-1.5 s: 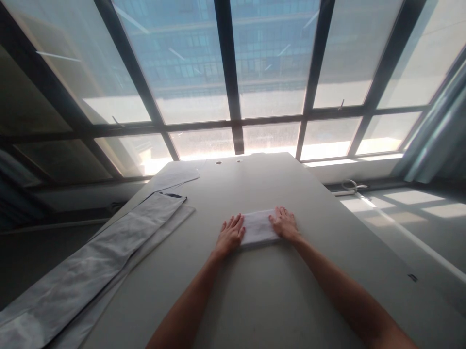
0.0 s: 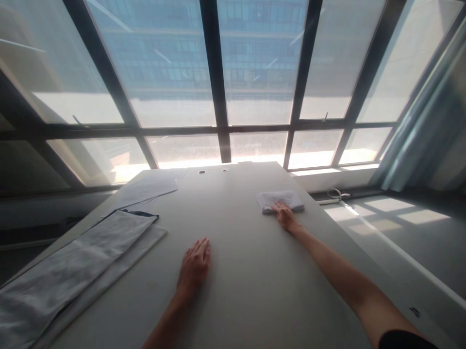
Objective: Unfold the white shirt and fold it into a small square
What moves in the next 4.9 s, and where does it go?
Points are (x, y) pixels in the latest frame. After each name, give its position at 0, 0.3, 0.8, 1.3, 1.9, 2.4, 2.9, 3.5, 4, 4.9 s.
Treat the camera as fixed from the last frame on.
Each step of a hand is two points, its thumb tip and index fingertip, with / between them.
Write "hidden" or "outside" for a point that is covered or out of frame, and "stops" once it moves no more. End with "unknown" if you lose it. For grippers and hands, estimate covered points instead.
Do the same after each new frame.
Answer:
small folded white garment: (280, 202) (282, 192) stops
left hand: (207, 250)/(209, 240) (206, 251)/(208, 241) (208, 249)/(210, 240) (208, 250)/(209, 241) (208, 249)/(210, 240) (209, 249)/(210, 241) (209, 249)/(211, 241) (210, 249)/(212, 241) (212, 251)/(214, 242) (217, 260)/(217, 248)
right hand: (277, 212)/(271, 205) (277, 201)/(274, 196) (266, 205)/(266, 196) (278, 198)/(283, 192) (270, 204)/(273, 197) (271, 201)/(275, 194) (268, 200)/(271, 190) (268, 203)/(271, 196) (261, 220)/(264, 211) (235, 260)/(234, 246)

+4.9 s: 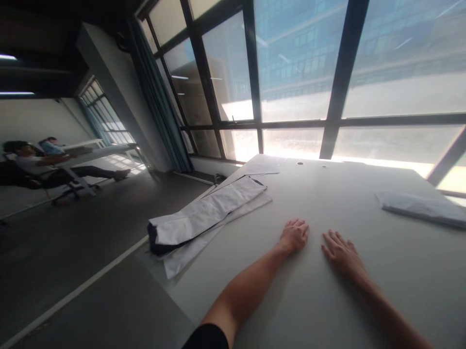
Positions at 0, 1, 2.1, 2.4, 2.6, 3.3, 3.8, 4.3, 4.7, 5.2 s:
white shirt: (211, 208) (216, 207) (236, 204) (247, 233) (252, 235) (266, 236) (295, 249) (319, 258) (319, 254) (321, 238)
left hand: (309, 234)/(310, 226) (202, 242)/(209, 228) (231, 232)/(232, 232) (282, 283)/(280, 288) (288, 290)/(291, 284) (273, 244)/(269, 230) (318, 279)/(315, 254) (323, 280)/(332, 283) (318, 266)/(321, 248) (322, 239)/(322, 225)
right hand: (325, 246)/(325, 234) (326, 250)/(325, 237) (327, 249)/(325, 238) (325, 249)/(323, 238) (325, 249)/(322, 238) (325, 241)/(323, 231) (347, 234)/(342, 228) (340, 238)/(337, 228) (327, 251)/(327, 236) (329, 227)/(332, 218)

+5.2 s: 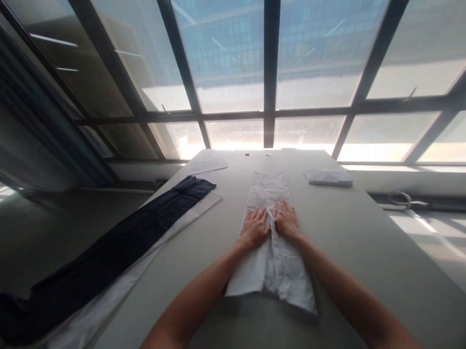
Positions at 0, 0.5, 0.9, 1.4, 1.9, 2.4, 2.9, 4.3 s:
white shirt: (271, 223) (268, 213) (281, 221) (301, 238) (311, 224) (291, 229) (267, 219) (267, 219)
left hand: (270, 225)/(268, 212) (269, 214)/(267, 203) (281, 224)/(280, 211) (303, 245)/(301, 226) (314, 227)/(310, 211) (291, 233)/(288, 216) (268, 222)/(266, 208) (267, 222)/(265, 208)
right hand: (274, 212)/(276, 203) (272, 203)/(274, 195) (285, 212)/(286, 203) (307, 231)/(308, 219) (317, 216)/(318, 206) (294, 219)/(295, 208) (274, 207)/(276, 198) (312, 186)/(313, 183)

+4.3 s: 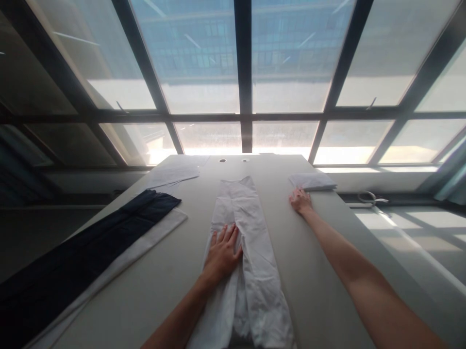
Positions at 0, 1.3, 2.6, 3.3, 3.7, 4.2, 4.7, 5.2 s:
white shirt: (242, 242) (247, 246) (261, 239) (263, 234) (246, 239) (249, 238) (247, 234) (251, 237)
left hand: (241, 246)/(239, 228) (231, 242)/(232, 245) (231, 246)/(233, 248) (236, 230)/(235, 235) (188, 237)/(187, 243) (223, 223)/(224, 216) (212, 203)/(209, 197) (235, 224)/(237, 212)
right hand: (290, 196)/(292, 192) (268, 220)/(265, 217) (271, 195)/(273, 189) (267, 221)/(271, 212) stops

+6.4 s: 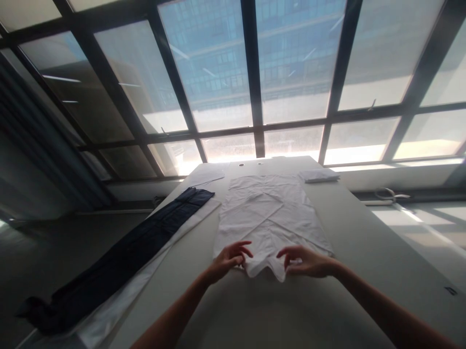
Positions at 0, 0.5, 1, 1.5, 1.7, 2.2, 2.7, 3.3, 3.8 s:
left hand: (245, 255)/(250, 241) (268, 270)/(277, 251) (261, 266)/(272, 252) (262, 264)/(272, 251) (263, 263)/(273, 250) (264, 263)/(273, 250) (262, 264)/(272, 253) (263, 261)/(272, 252) (263, 261)/(272, 251)
right hand: (288, 270)/(279, 258) (269, 246)/(267, 234) (272, 256)/(268, 240) (273, 253)/(269, 240) stops

